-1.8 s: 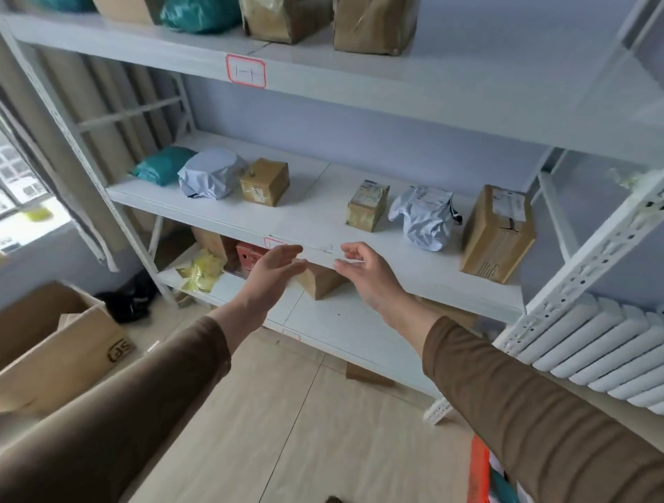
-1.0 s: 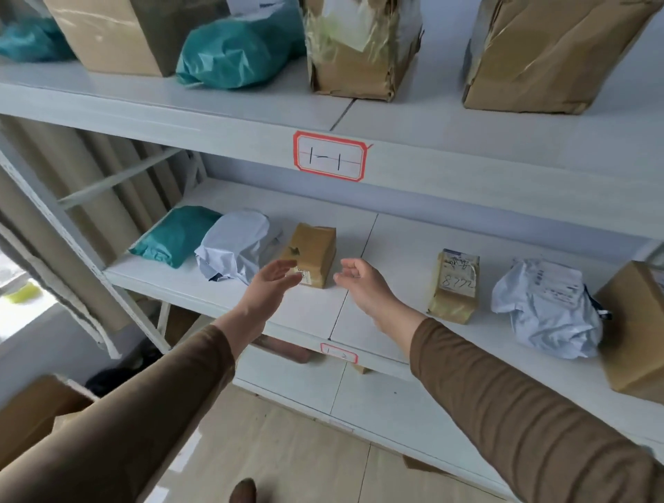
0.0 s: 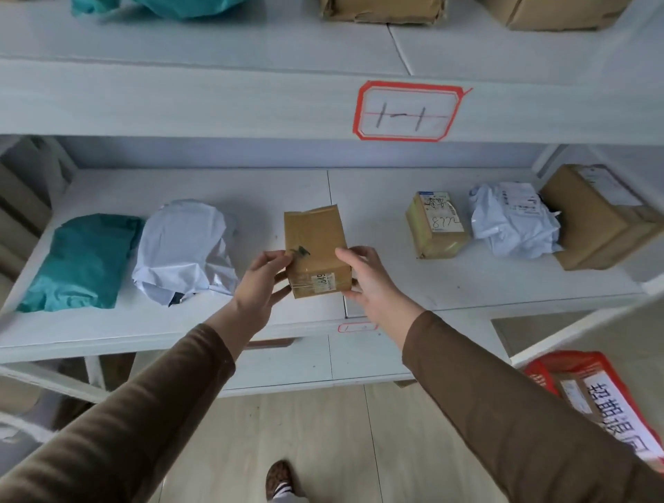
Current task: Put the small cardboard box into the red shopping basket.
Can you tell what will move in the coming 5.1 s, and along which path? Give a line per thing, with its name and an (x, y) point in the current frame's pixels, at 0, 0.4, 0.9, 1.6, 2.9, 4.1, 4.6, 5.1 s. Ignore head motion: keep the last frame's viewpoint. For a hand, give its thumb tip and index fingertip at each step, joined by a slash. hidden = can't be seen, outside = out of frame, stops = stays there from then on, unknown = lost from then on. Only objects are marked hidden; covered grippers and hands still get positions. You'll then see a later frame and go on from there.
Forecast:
small cardboard box: (316, 251) (384, 310) (469, 340) (443, 337) (495, 332) outside outside outside
left hand: (291, 260)/(290, 261) (365, 315)/(373, 330) (461, 405)/(434, 323) (393, 349)/(414, 337) (488, 362)/(463, 327) outside/(658, 413) outside outside
right hand: (336, 251)/(347, 253) (436, 303)/(432, 301) (555, 337)/(485, 335) (496, 390)/(504, 326) (540, 359)/(519, 324) outside outside outside

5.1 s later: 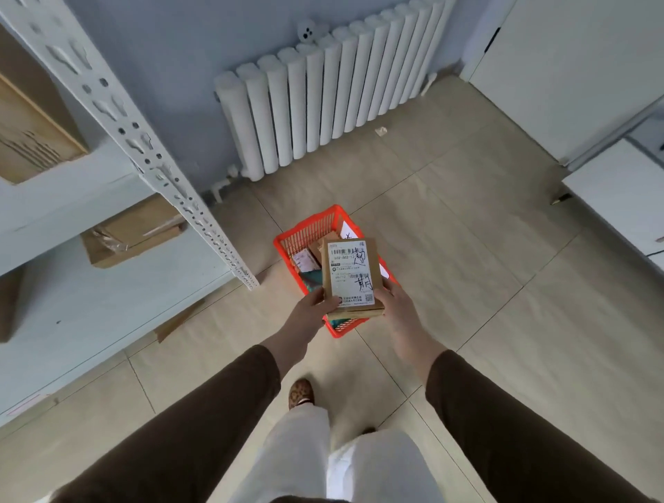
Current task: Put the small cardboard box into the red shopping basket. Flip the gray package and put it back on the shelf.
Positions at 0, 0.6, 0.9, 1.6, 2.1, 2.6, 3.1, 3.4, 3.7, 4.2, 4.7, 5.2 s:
small cardboard box: (352, 277) (369, 278) (361, 283) (354, 288) (354, 289) (357, 290) (357, 290) (357, 290) hidden hidden hidden hidden
left hand: (338, 299)/(338, 290) (365, 292)/(362, 291) (360, 296)/(352, 294) (356, 304)/(343, 294) (352, 296)/(340, 290) (330, 263)/(316, 260) (110, 302)/(94, 290) outside outside unknown
right hand: (369, 282)/(367, 279) (387, 277)/(380, 278) (374, 281)/(371, 282) (369, 291)/(367, 285) (358, 286)/(357, 282) (342, 242)/(341, 236) (135, 241)/(135, 232) outside outside unknown

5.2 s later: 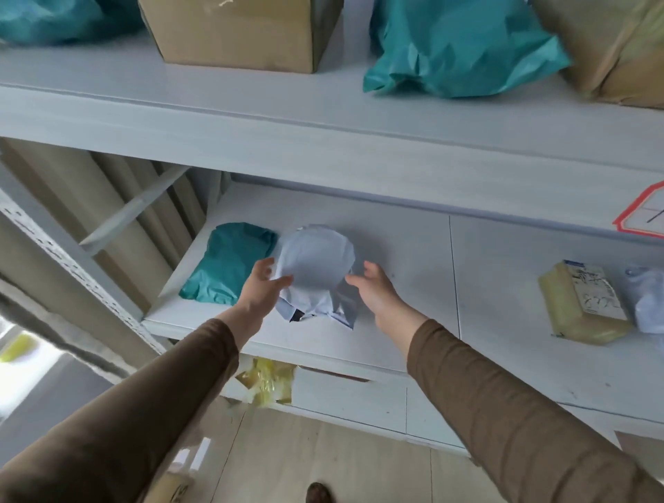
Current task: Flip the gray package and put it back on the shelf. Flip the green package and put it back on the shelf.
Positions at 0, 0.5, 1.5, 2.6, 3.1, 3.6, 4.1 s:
gray plastic package: (314, 273) (316, 276) (279, 289) (269, 341) (297, 309) (316, 264) (316, 262)
left hand: (293, 276)/(275, 260) (290, 269)/(296, 270) (247, 306)/(262, 273) (231, 357)/(256, 336) (277, 337)/(279, 317) (301, 292)/(301, 270) (232, 252)/(220, 228)
right hand: (344, 277)/(358, 264) (335, 274)/(331, 271) (354, 285)/(327, 292) (297, 368)/(316, 350) (324, 314)/(326, 320) (341, 292)/(337, 284) (269, 254)/(275, 229)

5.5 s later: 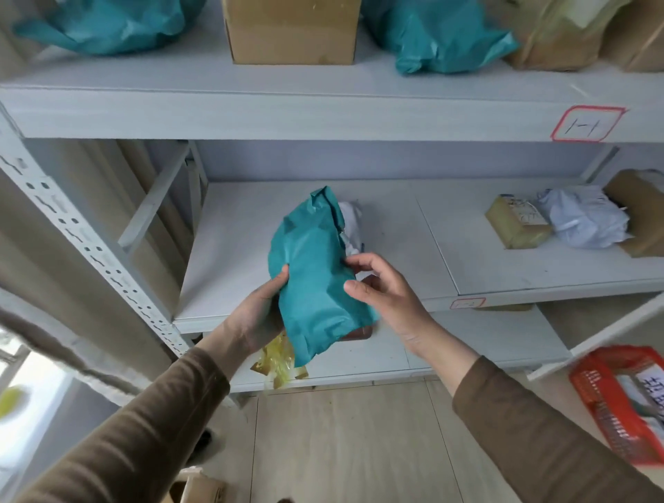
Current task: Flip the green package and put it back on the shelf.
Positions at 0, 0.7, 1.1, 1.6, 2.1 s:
green plastic package: (316, 276) (334, 297) (284, 277) (237, 247) (237, 247)
left hand: (290, 266)/(307, 270) (296, 306)/(315, 286) (255, 296)/(258, 288) (221, 268)/(214, 251) (225, 276)/(205, 263)
right hand: (347, 282)/(345, 264) (370, 275)/(350, 273) (307, 295)/(310, 256) (272, 270)/(270, 267) (265, 277)/(263, 272)

